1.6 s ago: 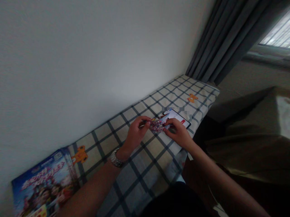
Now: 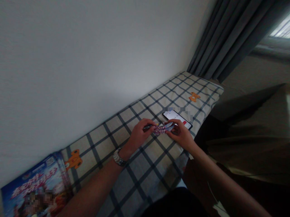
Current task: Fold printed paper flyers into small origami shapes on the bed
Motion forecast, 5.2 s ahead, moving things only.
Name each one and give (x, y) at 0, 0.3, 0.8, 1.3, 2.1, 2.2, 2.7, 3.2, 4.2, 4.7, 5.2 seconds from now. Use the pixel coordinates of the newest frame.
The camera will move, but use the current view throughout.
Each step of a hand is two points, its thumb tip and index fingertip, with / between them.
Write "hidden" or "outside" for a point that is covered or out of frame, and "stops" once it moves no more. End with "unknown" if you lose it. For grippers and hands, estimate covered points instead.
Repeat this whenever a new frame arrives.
colorful folded paper boat: (161, 128) (162, 128) (159, 129) (145, 133) (121, 144) (119, 145) (107, 151) (105, 152) (109, 153) (110, 155) (109, 158)
left hand: (155, 127)/(156, 125) (155, 128)/(156, 127) (152, 130)/(154, 128) (136, 133)/(137, 131) (111, 148)/(112, 145) (108, 150)/(110, 147) (100, 157)/(100, 152) (101, 161)/(97, 153) (101, 162)/(104, 159) (102, 163)/(105, 160) (104, 165)/(101, 156)
right hand: (166, 132)/(168, 122) (166, 133)/(167, 125) (164, 134)/(165, 125) (153, 138)/(152, 124) (130, 147)/(126, 130) (128, 148)/(124, 132) (118, 151)/(114, 142) (115, 152)/(115, 151) (119, 150)/(115, 142) (120, 152)/(112, 146) (118, 158)/(110, 150)

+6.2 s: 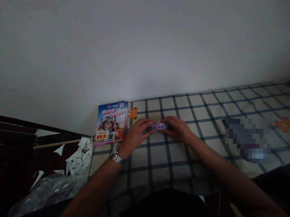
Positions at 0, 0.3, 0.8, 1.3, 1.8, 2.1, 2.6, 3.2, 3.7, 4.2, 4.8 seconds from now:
colorful folded paper boat: (158, 126) (158, 126) (158, 127) (159, 128) (159, 128) (159, 129) (159, 128) (159, 127) (159, 125) (179, 115) (196, 103)
right hand: (162, 130)/(160, 123) (162, 130)/(160, 124) (162, 131)/(159, 123) (161, 132)/(160, 125) (161, 132)/(160, 124) (163, 132)/(161, 125) (163, 132)/(162, 125) (165, 132)/(163, 125) (166, 130)/(166, 128) (185, 121)/(187, 119) (200, 109)/(203, 108)

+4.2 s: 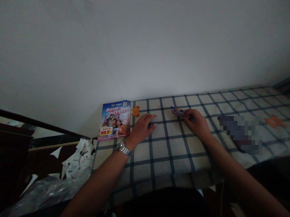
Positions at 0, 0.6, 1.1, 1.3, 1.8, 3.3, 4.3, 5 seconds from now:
colorful folded paper boat: (179, 113) (194, 102) (195, 102) stops
left hand: (155, 124)/(157, 117) (155, 124)/(157, 119) (155, 125)/(157, 120) (155, 125)/(157, 121) (155, 125)/(157, 121) (118, 139)/(119, 130) (117, 137)/(117, 134) (118, 128)/(119, 127)
right hand: (184, 118)/(186, 116) (197, 108)/(200, 107) (197, 107)/(200, 104) (198, 105)/(200, 102) (171, 118)/(168, 115) (170, 119)/(168, 117) stops

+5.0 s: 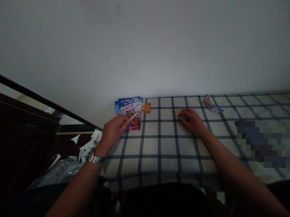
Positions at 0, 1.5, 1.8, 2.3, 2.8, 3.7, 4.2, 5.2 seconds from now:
blue printed flyer with white back: (128, 115) (168, 116) (169, 117) (169, 118) (169, 117) (169, 115) (169, 116) (171, 122)
left hand: (131, 121)/(131, 120) (172, 128)/(175, 121) (166, 122)/(167, 113) (166, 123)/(167, 114) (169, 139)/(170, 127) (168, 125)/(170, 122) (167, 126)/(169, 122) (166, 123)/(168, 120)
right hand: (180, 118)/(179, 117) (178, 121)/(175, 114) (179, 121)/(176, 115) (179, 134)/(174, 121) (178, 133)/(174, 120) (180, 127)/(177, 125) (180, 124)/(178, 122) (178, 122)/(178, 120)

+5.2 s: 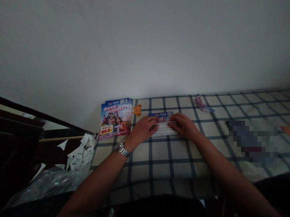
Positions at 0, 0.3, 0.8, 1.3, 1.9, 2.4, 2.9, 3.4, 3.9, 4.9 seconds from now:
blue printed flyer with white back: (163, 125) (164, 127) (164, 127) (163, 128) (164, 130) stops

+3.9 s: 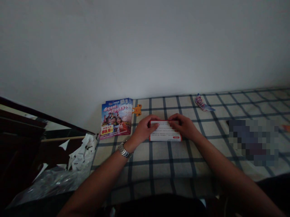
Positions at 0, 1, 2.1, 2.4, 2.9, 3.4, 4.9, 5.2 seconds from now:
blue printed flyer with white back: (165, 131) (165, 130) (165, 131) (165, 131) (164, 132) (165, 135) (166, 141) (166, 141)
left hand: (159, 124)/(160, 121) (159, 125)/(160, 121) (158, 125)/(159, 121) (158, 125)/(160, 121) (158, 126)/(160, 122) (161, 128)/(163, 125) (162, 133)/(166, 129) (162, 132)/(166, 128)
right hand: (170, 123)/(169, 121) (170, 123)/(169, 121) (170, 123)/(169, 122) (170, 123)/(169, 121) (170, 124)/(169, 123) (169, 128)/(167, 126) (168, 133)/(167, 136) (168, 133)/(168, 136)

